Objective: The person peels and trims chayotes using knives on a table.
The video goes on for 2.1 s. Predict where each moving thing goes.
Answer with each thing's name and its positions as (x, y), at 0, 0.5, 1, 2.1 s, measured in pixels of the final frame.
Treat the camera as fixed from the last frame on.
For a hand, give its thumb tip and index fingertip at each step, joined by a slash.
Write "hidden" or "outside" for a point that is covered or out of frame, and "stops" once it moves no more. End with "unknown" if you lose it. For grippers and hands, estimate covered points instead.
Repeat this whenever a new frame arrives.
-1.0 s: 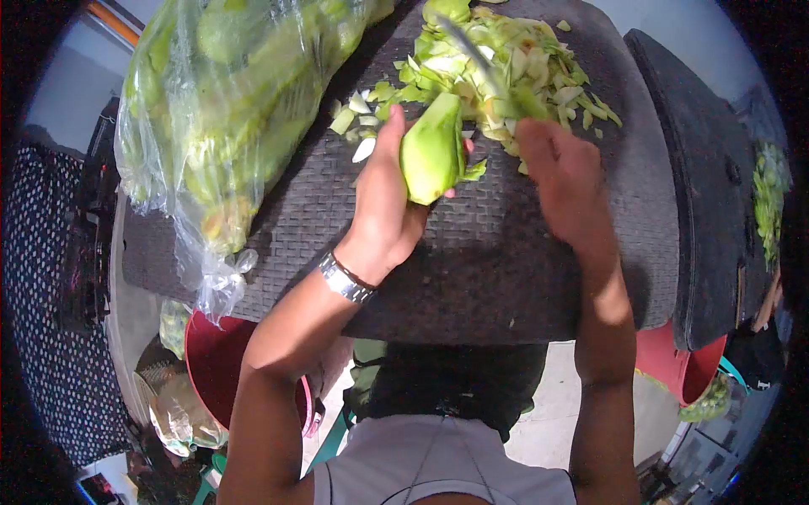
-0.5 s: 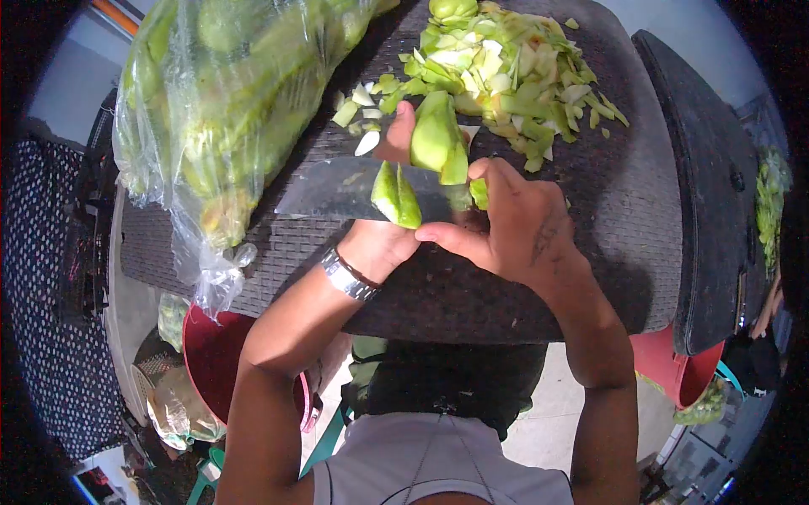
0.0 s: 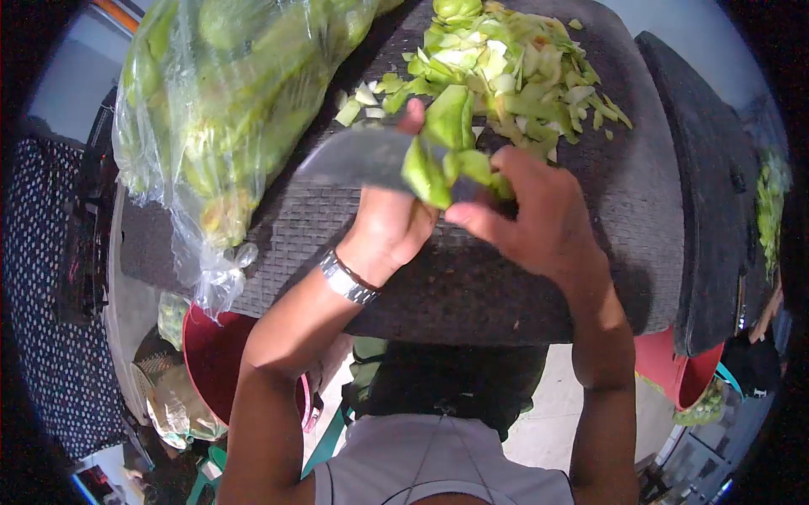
green chayote: (442, 136) (452, 145) (456, 146) (442, 141)
wide-bladed knife with green handle: (423, 164) (497, 89) (449, 135) (429, 158)
right hand: (459, 209)/(498, 177) (508, 146)/(545, 139) (474, 190)/(521, 156) (449, 211)/(496, 187)

